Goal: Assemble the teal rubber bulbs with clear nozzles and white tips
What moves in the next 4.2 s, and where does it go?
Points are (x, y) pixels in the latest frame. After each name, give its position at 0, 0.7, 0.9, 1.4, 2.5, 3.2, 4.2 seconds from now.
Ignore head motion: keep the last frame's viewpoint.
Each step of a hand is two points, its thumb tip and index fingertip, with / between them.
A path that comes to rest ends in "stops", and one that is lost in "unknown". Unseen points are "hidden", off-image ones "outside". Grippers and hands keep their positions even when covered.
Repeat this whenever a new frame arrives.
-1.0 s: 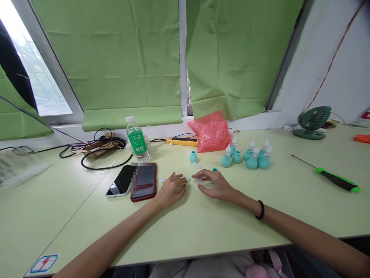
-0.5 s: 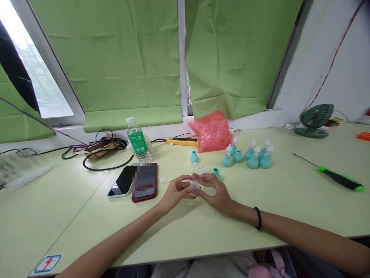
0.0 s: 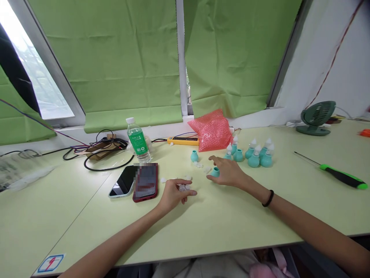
teal rubber bulb: (216, 172) (204, 186) (206, 187) (206, 186) (205, 192) (209, 182) (211, 186)
clear plastic nozzle: (184, 188) (188, 183) (192, 182) (192, 189) hidden (195, 182) (197, 179)
left hand: (196, 192)/(193, 187) (195, 188)/(194, 184) (196, 187)/(198, 184) (198, 192)/(200, 193) (197, 199)/(200, 190) (187, 182)/(190, 167) (187, 184)/(192, 175)
right hand: (210, 175)/(211, 162) (207, 194)/(200, 188) (208, 193)/(205, 190) (207, 187)/(205, 185) (207, 200)/(207, 198) (203, 192)/(203, 190) (200, 178)/(199, 185)

